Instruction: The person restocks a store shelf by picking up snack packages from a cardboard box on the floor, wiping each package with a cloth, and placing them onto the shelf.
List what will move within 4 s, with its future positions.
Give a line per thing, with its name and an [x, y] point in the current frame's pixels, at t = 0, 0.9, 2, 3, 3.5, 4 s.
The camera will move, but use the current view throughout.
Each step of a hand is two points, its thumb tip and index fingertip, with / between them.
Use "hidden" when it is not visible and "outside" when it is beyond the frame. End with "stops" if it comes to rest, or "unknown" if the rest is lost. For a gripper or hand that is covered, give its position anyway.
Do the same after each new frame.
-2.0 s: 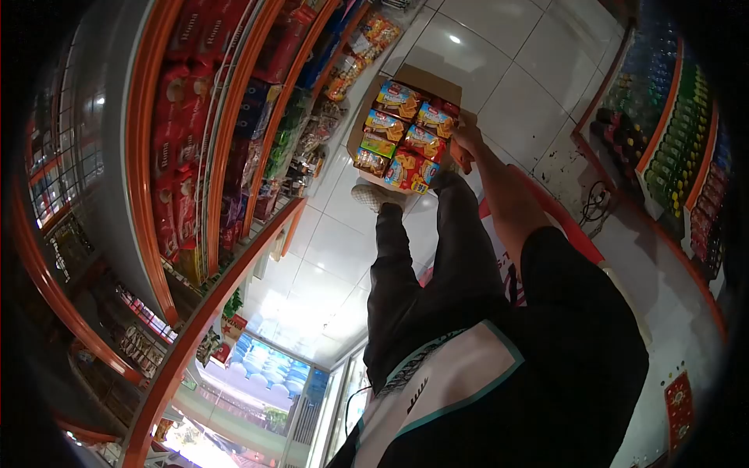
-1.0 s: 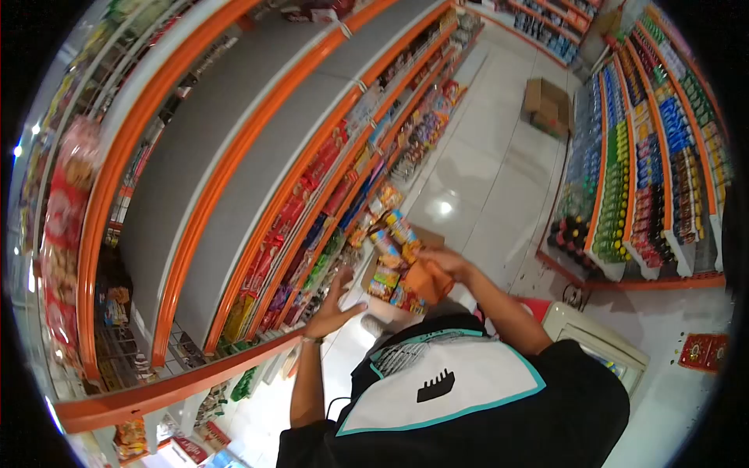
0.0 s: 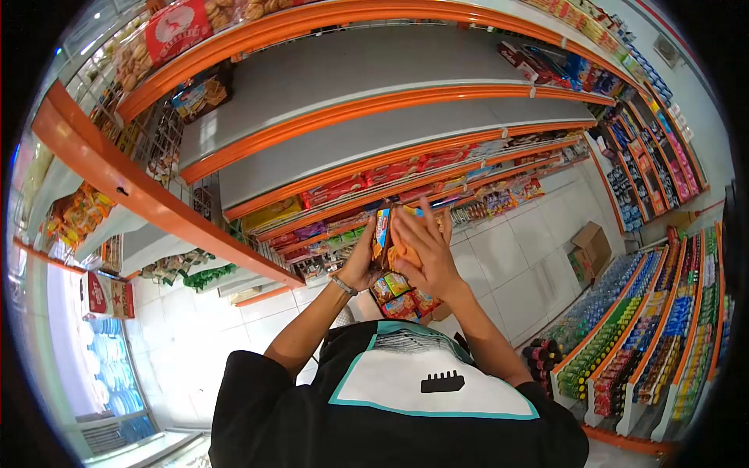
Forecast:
orange cloth: [404, 247] [394, 229] [404, 218] [412, 228] [407, 215] [402, 231]
brown and blue cracker packs: [387, 238] [372, 232] [378, 248] [384, 223] [381, 239] [373, 235]
left hand: [370, 215]/[402, 224] [359, 214]/[382, 218] [379, 240]/[373, 206] [355, 213]/[386, 216] [363, 225]/[387, 231] [360, 222]/[381, 227]
right hand: [399, 259]/[399, 220] [384, 238]/[394, 195] [408, 216]/[395, 204] [423, 213]/[404, 198] [401, 232]/[404, 196] [394, 247]/[395, 210]

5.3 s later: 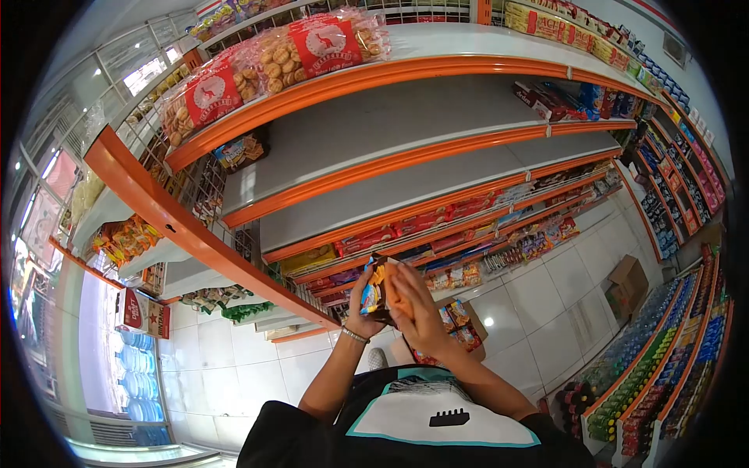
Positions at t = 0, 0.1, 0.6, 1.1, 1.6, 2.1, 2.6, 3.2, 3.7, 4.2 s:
orange cloth: [397, 294] [392, 293] [387, 306] [422, 280] [415, 277] [438, 283] [439, 282] [472, 319] [467, 318] [465, 321]
brown and blue cracker packs: [376, 290] [375, 290] [379, 285] [391, 303] [387, 268] [398, 262] [346, 231] [242, 176] [241, 180] [242, 169]
left hand: [370, 269]/[389, 267] [372, 269]/[390, 268] [371, 274]/[395, 275] [381, 278]/[398, 278] [358, 268]/[388, 262] [390, 281]/[362, 249] [333, 250]/[311, 223] [231, 187]/[210, 175] [248, 189]/[216, 166] [247, 178]/[221, 160]
right hand: [393, 309]/[395, 277] [390, 310]/[392, 277] [389, 325]/[383, 294] [416, 280]/[407, 265] [407, 295]/[414, 265] [420, 279]/[430, 256] [433, 280]/[438, 265] [465, 322]/[466, 312] [458, 321]/[460, 311] [459, 323]/[459, 314]

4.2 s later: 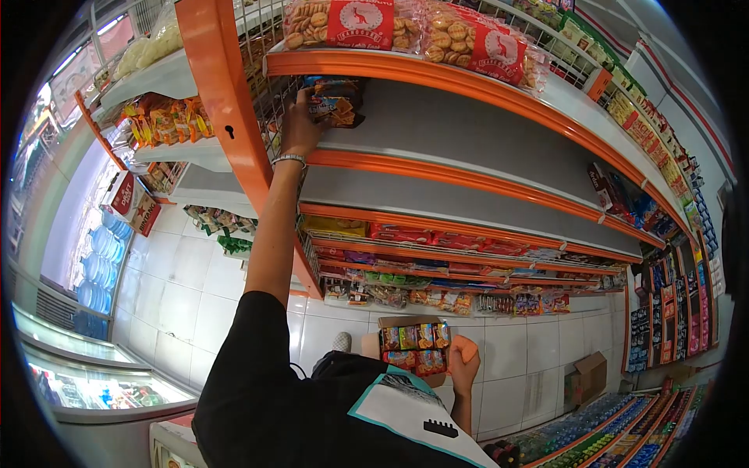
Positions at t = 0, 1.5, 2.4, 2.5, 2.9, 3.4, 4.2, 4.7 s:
orange cloth: [463, 349] [462, 353] [421, 376] [423, 380] [430, 355] [434, 347] [437, 376] [472, 345]
left hand: [333, 121]/[315, 90] [372, 142]/[350, 120] [354, 364]/[346, 354] [323, 358]/[321, 354] [343, 350]/[343, 347] [317, 350]/[318, 347] [421, 358]/[425, 331] [445, 306]/[456, 321]
right hand: [457, 349]/[460, 340] [455, 353]/[456, 345] [416, 373]/[423, 374] [420, 377]/[425, 377] [434, 348]/[438, 353] [439, 341]/[445, 344] [441, 366]/[433, 366] [464, 342]/[480, 331]

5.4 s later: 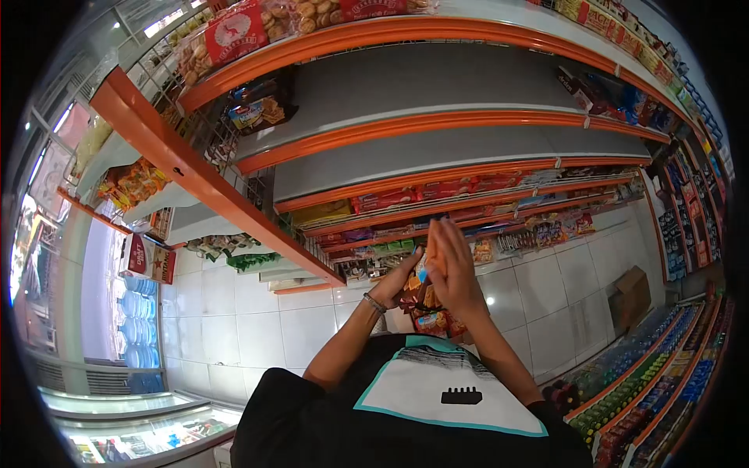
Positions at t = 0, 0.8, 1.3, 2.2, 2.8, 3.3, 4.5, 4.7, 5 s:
orange cloth: [434, 249] [448, 263] [464, 249] [438, 262] [444, 282] [468, 279] [487, 290] [484, 290] [480, 293]
brown and blue cracker packs: [419, 276] [420, 292] [435, 274] [413, 251] [422, 240] [437, 259] [263, 133] stops
left hand: [412, 248]/[428, 259] [437, 285]/[435, 254] [414, 240]/[432, 247] [408, 238]/[423, 242] [409, 232]/[409, 224] [425, 277]/[418, 236] [238, 145]/[225, 136] [241, 136]/[222, 129] [254, 141]/[216, 128]
right hand: [423, 268]/[429, 233] [451, 261]/[443, 254] [483, 250]/[461, 241] [436, 270]/[439, 240] [467, 254]/[442, 245] [488, 250]/[466, 240] [508, 278]/[489, 267] [505, 281]/[485, 269] [501, 282]/[480, 271]

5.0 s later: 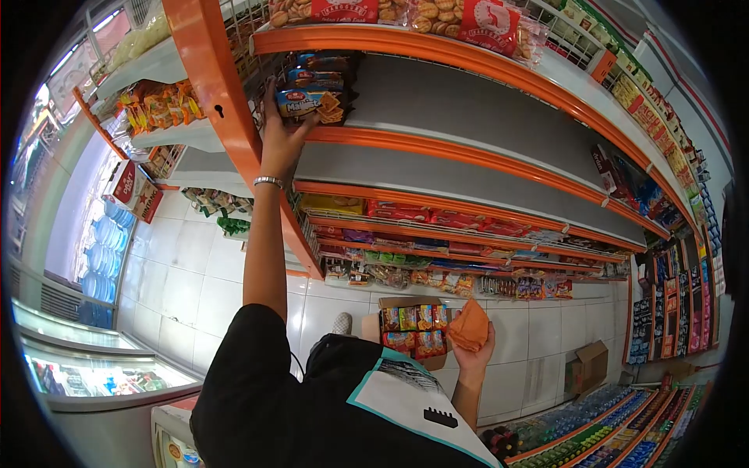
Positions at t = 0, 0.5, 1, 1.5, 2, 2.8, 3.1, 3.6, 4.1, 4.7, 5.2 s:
orange cloth: [468, 326] [465, 324] [458, 315] [451, 318] [467, 334] [470, 342] [469, 339] [471, 339] [474, 339] [478, 355] [392, 352]
left hand: [313, 110]/[278, 81] [310, 115]/[279, 84] [376, 196]/[357, 169] [429, 254]/[434, 233] [372, 62]/[365, 50] [358, 56]/[354, 39] [357, 60]/[351, 42] [361, 60]/[357, 44] [467, 165]/[470, 143] [342, 343]/[338, 340] [329, 343]/[328, 338]
right hand: [490, 322]/[474, 306] [487, 319]/[472, 305] [483, 306]/[464, 294] [472, 309]/[461, 300] [490, 329]/[478, 317] [493, 338]/[481, 326] [492, 334]/[481, 321] [493, 336]/[482, 324] [494, 336]/[485, 325] [484, 351]/[481, 349] [392, 345]/[392, 350]

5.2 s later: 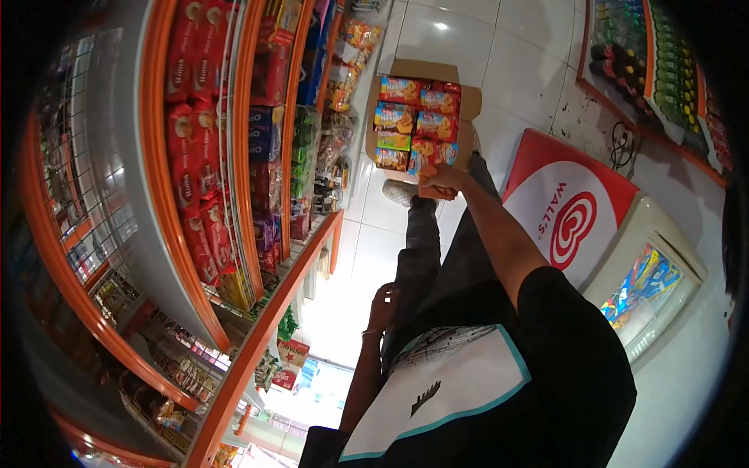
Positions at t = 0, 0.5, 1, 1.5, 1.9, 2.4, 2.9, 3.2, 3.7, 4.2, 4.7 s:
orange cloth: [434, 185] [429, 170] [435, 178] [379, 262] [244, 294] [240, 344] [257, 372] [222, 336] [216, 346] [274, 351] [272, 395]
red and blue cracker pack: [423, 158] [422, 155] [418, 167] [351, 245] [273, 273] [272, 291] [248, 287] [292, 300] [297, 306] [282, 290] [263, 302]
left hand: [396, 292]/[392, 284] [369, 297]/[367, 289] [376, 280]/[375, 271] [323, 252]/[349, 232] [252, 301]/[264, 268] [241, 309]/[258, 274] [232, 310]/[247, 283] [253, 325]/[269, 289] [263, 344]/[274, 290] [263, 318]/[274, 286] [254, 333]/[265, 297]
right hand: [424, 184]/[432, 182] [418, 167]/[424, 164] [420, 183]/[426, 178] [372, 276]/[373, 255] [252, 316]/[224, 275] [266, 365]/[203, 321] [286, 384]/[228, 361] [239, 358]/[190, 308] [234, 373]/[200, 320] [299, 371]/[259, 327] [307, 399]/[251, 393]

